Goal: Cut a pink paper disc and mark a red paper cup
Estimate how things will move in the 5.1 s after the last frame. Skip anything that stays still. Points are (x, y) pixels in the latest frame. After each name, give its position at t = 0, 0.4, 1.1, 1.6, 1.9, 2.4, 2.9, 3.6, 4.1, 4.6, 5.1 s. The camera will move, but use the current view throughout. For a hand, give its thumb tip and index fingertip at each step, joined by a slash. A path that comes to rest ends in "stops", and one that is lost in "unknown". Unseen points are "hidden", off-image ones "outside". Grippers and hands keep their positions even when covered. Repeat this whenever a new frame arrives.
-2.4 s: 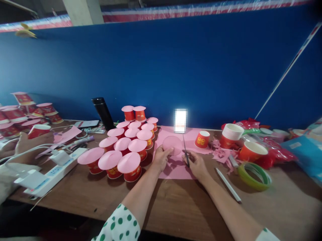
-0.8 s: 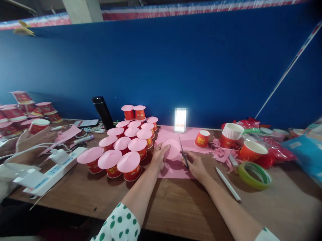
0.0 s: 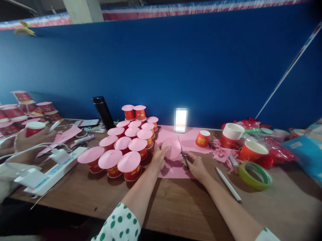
black-handled scissors: (183, 153) (183, 153) (182, 154) (182, 154) (182, 154) (182, 154) (183, 154) (185, 154) (186, 153) (190, 152) (193, 150)
pink paper disc: (171, 149) (171, 148) (170, 148) (170, 148) (170, 149) (170, 148) (171, 148) (171, 146) (171, 142) (169, 139) (169, 143)
left hand: (172, 145)/(167, 142) (171, 145)/(169, 143) (171, 145)/(169, 143) (171, 145)/(169, 143) (171, 145)/(168, 143) (171, 145)/(169, 143) (173, 147)/(168, 141) (171, 144)/(169, 143) (169, 145)/(167, 142) (163, 141)/(166, 138) (168, 145)/(161, 137)
right hand: (180, 158)/(179, 153) (180, 159)/(179, 153) (180, 159)/(178, 153) (179, 159)/(178, 153) (180, 159)/(179, 154) (179, 160)/(179, 154) (180, 159)/(179, 153) (181, 157)/(182, 151) (182, 156)/(183, 151) (186, 152)/(187, 148) (188, 150)/(189, 147)

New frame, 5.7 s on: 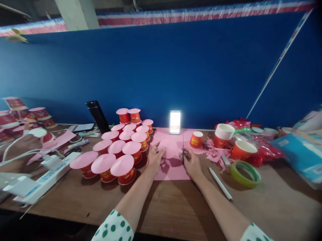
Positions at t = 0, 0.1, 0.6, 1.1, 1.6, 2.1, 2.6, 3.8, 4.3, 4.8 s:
black-handled scissors: (183, 153) (182, 153) (182, 154) (179, 155) (177, 159) (177, 159) (176, 158) (183, 157) (194, 161) (193, 162)
pink paper disc: (168, 149) (169, 149) (168, 142) (164, 139) (164, 138) (166, 140) (166, 140) (162, 140) (161, 140) (175, 152)
left hand: (166, 147)/(161, 142) (168, 146)/(166, 144) (166, 143)/(162, 145) (161, 142)/(159, 144) (162, 141)/(160, 145) (164, 143)/(162, 147) (164, 143)/(162, 146) (158, 141)/(156, 144) (158, 141)/(156, 144) (171, 151)/(168, 152)
right hand: (179, 153)/(181, 150) (179, 154)/(180, 150) (178, 154)/(180, 150) (175, 159)/(175, 153) (172, 162)/(172, 156) (172, 162)/(172, 156) (172, 162)/(172, 157) (184, 161)/(187, 162) (196, 164)/(195, 162) (196, 164)/(196, 163)

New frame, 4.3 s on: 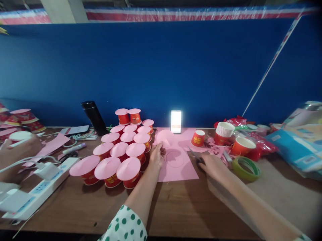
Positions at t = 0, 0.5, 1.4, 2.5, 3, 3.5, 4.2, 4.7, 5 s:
pink paper disc: (166, 140) (180, 152) (175, 158) (177, 175) (177, 175) (177, 175) (179, 167) (180, 170) (182, 170)
white glue stick: (227, 157) (227, 157) (228, 158) (189, 154) (186, 157) (190, 154) (196, 171) (193, 180) (200, 172)
left hand: (163, 141)/(160, 145) (177, 150)/(174, 152) (177, 164)/(173, 163) (184, 150)/(184, 145) (185, 151)/(187, 154) (172, 144)/(174, 148) (173, 171)/(174, 172) (177, 183)/(178, 173) (172, 181)/(177, 178)
right hand: (201, 162)/(200, 160) (201, 162)/(200, 161) (230, 154)/(229, 152) (193, 157)/(188, 155) (186, 157)/(180, 159) (192, 154)/(189, 156) (197, 171)/(194, 168) (196, 181)/(192, 175) (202, 175)/(198, 171)

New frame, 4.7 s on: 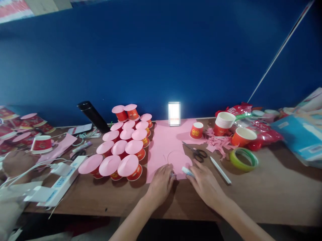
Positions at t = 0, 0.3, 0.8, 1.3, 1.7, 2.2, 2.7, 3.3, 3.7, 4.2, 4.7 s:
white glue stick: (188, 172) (195, 165) (191, 166) (192, 162) (194, 163) (186, 164) (184, 165) (184, 166) (185, 166) (194, 163) (184, 164)
left hand: (173, 176)/(175, 167) (168, 174)/(173, 172) (169, 175)/(176, 170) (171, 169)/(175, 166) (169, 171)/(178, 168) (169, 172)/(177, 168) (172, 170)/(177, 169) stops
right hand: (190, 174)/(188, 168) (196, 168)/(194, 165) (192, 169)/(188, 165) (196, 165)/(191, 158) (192, 164)/(192, 162) (185, 165)/(184, 163) (183, 167)/(182, 168) (183, 168)/(183, 169) (184, 169)/(184, 170) (192, 163)/(192, 161) (179, 167)/(182, 168)

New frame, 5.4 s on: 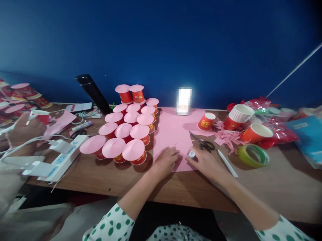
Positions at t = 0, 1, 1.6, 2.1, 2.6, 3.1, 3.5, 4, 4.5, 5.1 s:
white glue stick: (191, 155) (198, 154) (192, 155) (191, 156) (192, 156) (203, 154) (193, 157) (189, 157) (197, 155) (192, 154)
right hand: (187, 158)/(190, 158) (196, 153)/(195, 156) (190, 157)/(189, 157) (185, 158)/(191, 157) (189, 159)/(191, 158) (199, 157)/(198, 155) (191, 160)/(188, 158) (188, 161)/(188, 161) (191, 156)/(196, 160) (187, 157)/(190, 157)

